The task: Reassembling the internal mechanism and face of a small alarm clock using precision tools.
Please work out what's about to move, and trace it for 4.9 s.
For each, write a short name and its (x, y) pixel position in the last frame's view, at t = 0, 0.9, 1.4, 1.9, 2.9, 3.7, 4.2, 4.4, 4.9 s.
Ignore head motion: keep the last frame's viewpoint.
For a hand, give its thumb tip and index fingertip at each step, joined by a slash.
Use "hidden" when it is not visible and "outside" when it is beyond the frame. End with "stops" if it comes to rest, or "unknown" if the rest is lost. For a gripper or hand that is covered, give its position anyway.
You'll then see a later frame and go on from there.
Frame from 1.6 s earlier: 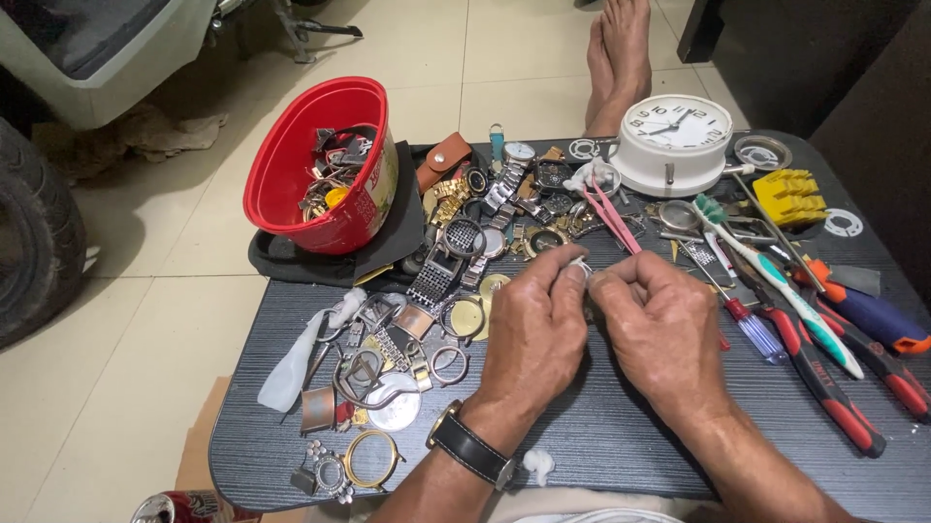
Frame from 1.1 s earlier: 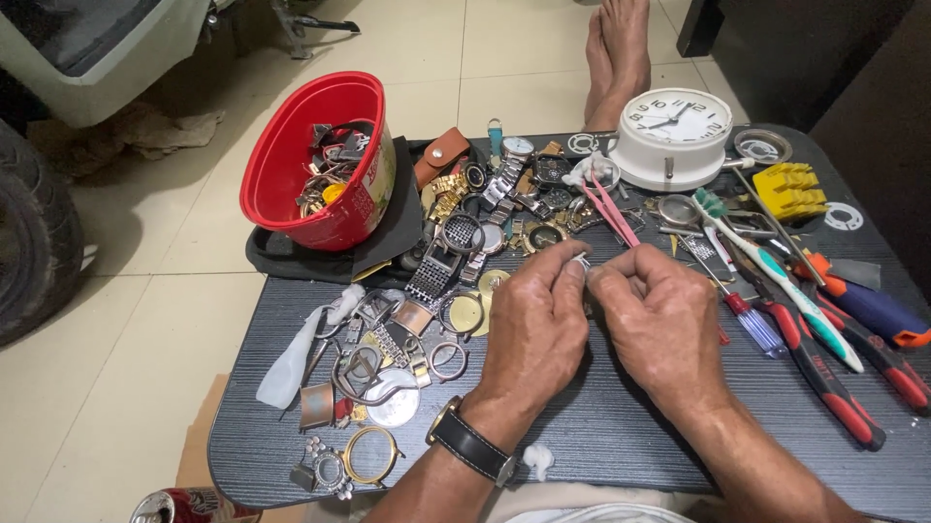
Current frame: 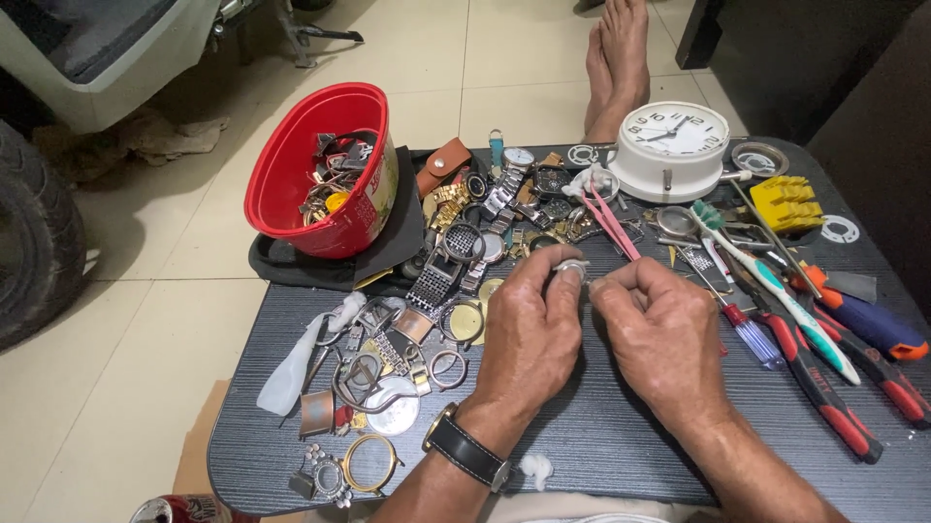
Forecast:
small silver watch case: (570, 269) (572, 268) (571, 270) (567, 265) (542, 251) (567, 266) stops
left hand: (563, 271)/(577, 251) (564, 271)/(569, 257) (565, 275)/(572, 265) (559, 266)/(559, 254) (543, 259)/(537, 244) (566, 266)/(565, 254) stops

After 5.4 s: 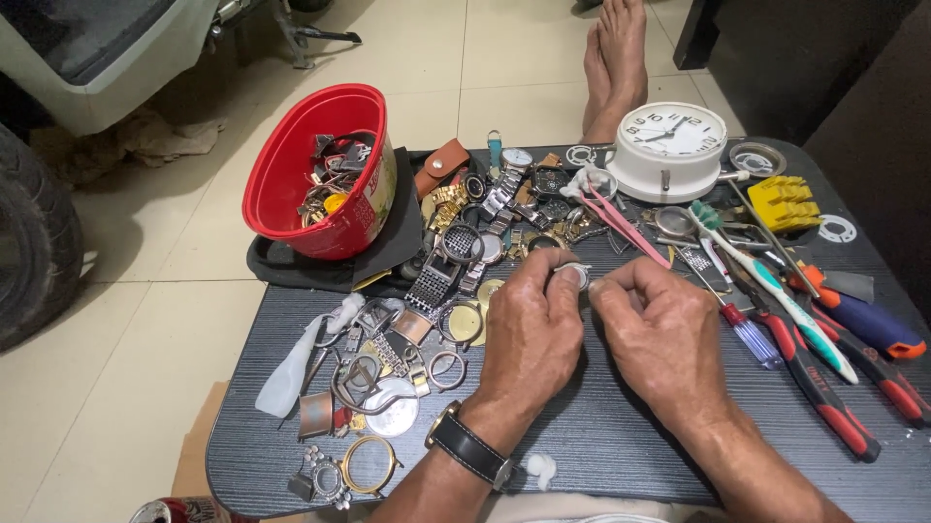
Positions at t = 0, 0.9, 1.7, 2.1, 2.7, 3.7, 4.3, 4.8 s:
left hand: (560, 272)/(573, 261) (564, 271)/(574, 251) (567, 273)/(576, 259) (560, 268)/(570, 255) (564, 276)/(576, 252) (557, 267)/(561, 241) (559, 272)/(560, 253) (567, 271)/(565, 248)

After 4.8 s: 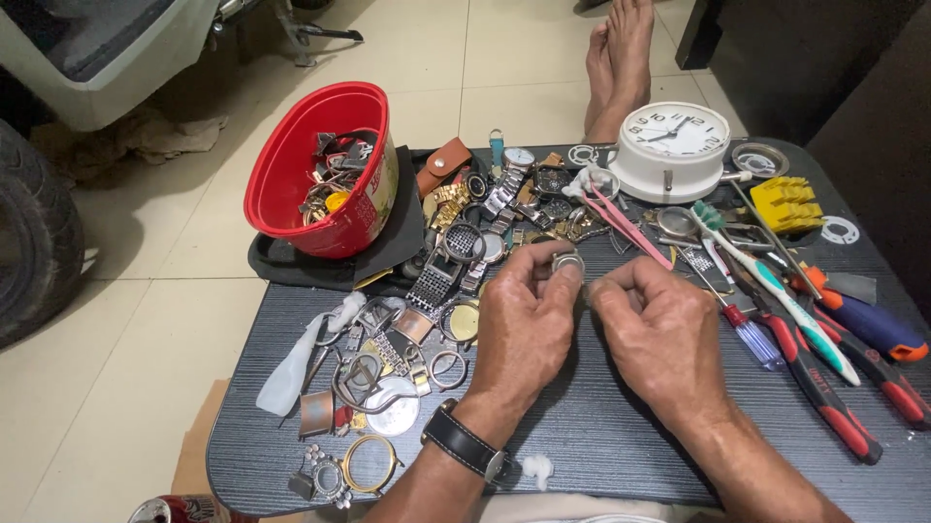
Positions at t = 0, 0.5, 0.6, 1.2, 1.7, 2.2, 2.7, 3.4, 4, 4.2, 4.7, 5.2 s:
left hand: (569, 272)/(568, 249) (567, 270)/(573, 250) (568, 271)/(574, 249) (580, 278)/(577, 261) (580, 276)/(569, 262) (569, 271)/(567, 253) (571, 268)/(563, 256) (568, 267)/(563, 256) (568, 268)/(562, 260) (571, 271)/(558, 247) (575, 276)/(577, 261) (571, 287)/(574, 271)
right hand: (604, 292)/(597, 299) (607, 287)/(600, 296) (607, 288)/(600, 297) (606, 286)/(604, 295) (609, 285)/(604, 292) (604, 287)/(599, 294) (607, 287)/(602, 294) (604, 291)/(599, 300) (603, 291)/(598, 301) (604, 287)/(597, 296) (599, 293)/(593, 301) (597, 302)/(592, 320)

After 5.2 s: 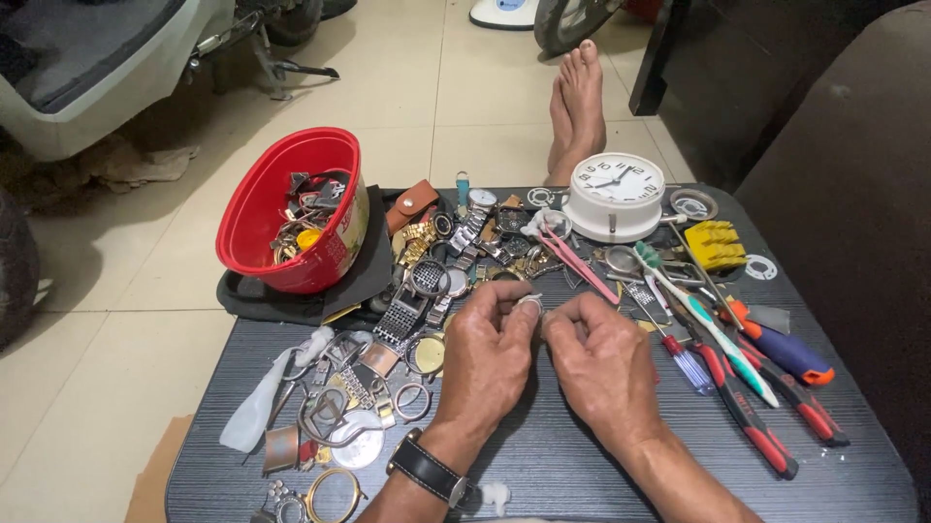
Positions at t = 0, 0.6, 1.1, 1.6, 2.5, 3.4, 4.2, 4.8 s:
small silver watch case: (531, 304) (526, 298) (531, 280) (537, 282) (545, 270) (551, 278) stops
left hand: (530, 311)/(533, 295) (526, 305)/(527, 288) (523, 284)/(533, 267) (542, 290)/(540, 263) (542, 273)/(535, 259) (546, 284)/(551, 265) (544, 274)/(539, 256) (540, 272)/(538, 260)
right hand: (556, 323)/(552, 340) (553, 315)/(551, 332) (562, 312)/(555, 325) (565, 303)/(564, 325) (571, 296)/(564, 309) stops

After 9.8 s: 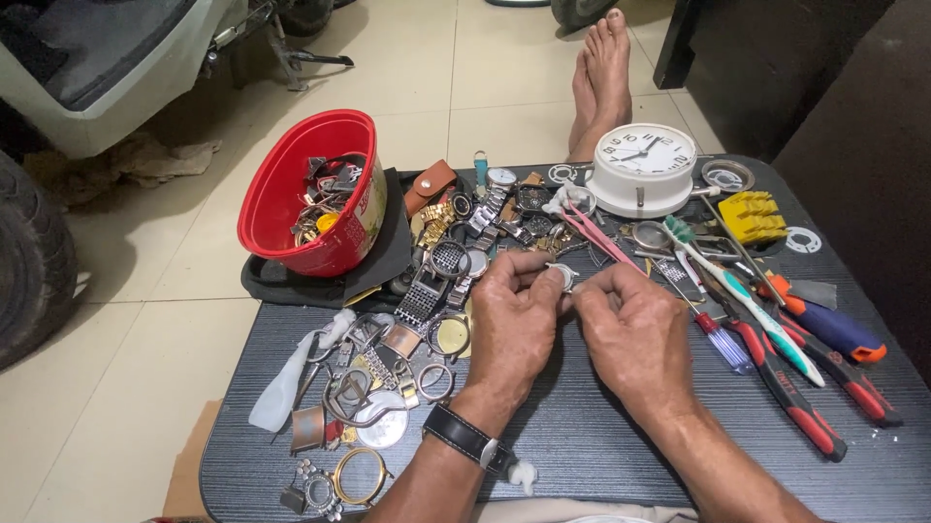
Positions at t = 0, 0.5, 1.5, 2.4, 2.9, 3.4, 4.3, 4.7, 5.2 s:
left hand: (553, 271)/(548, 258) (551, 274)/(544, 266) (556, 280)/(556, 260) (551, 274)/(552, 258) (559, 282)/(562, 267) (554, 277)/(550, 260) (563, 282)/(568, 266) (556, 273)/(545, 258) (561, 283)/(564, 263)

